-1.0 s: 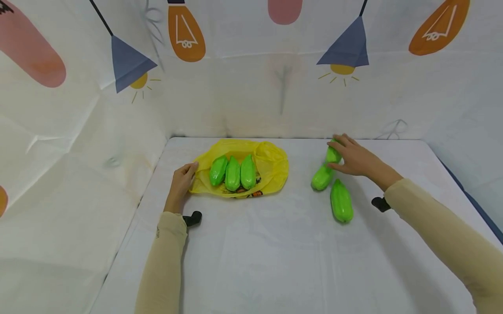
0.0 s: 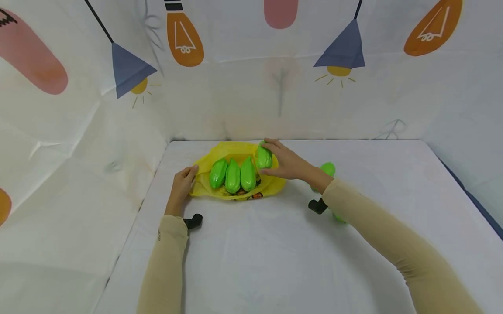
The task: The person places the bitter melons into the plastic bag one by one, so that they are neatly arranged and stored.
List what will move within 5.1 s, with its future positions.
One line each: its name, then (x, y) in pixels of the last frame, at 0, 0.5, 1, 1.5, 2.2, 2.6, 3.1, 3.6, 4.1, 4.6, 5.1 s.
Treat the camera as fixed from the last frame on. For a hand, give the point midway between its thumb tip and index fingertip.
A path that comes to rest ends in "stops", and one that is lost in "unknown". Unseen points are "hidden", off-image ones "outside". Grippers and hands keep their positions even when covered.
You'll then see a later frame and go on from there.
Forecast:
green bitter melon: (264, 157) (257, 167) (260, 168) stops
large pointed green bitter melon: (340, 210) (340, 210) (340, 210) (340, 210) (340, 210) (340, 210) (345, 200) (344, 199) (343, 199) (344, 194) (339, 181)
right hand: (261, 158) (253, 169) (259, 170) (261, 172) (314, 170) (343, 189) (347, 202) (346, 204) (345, 204) (346, 199) (341, 184)

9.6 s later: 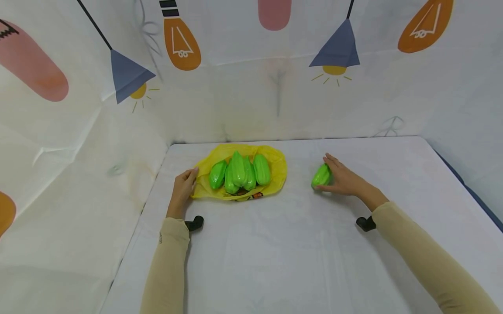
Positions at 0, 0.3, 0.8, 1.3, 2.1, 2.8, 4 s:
green bitter melon: (322, 176) (322, 175) (323, 176) (322, 176) (312, 162) (255, 167) (252, 169)
right hand: (322, 174) (323, 175) (322, 178) (321, 178) (312, 162) (252, 167) (249, 171)

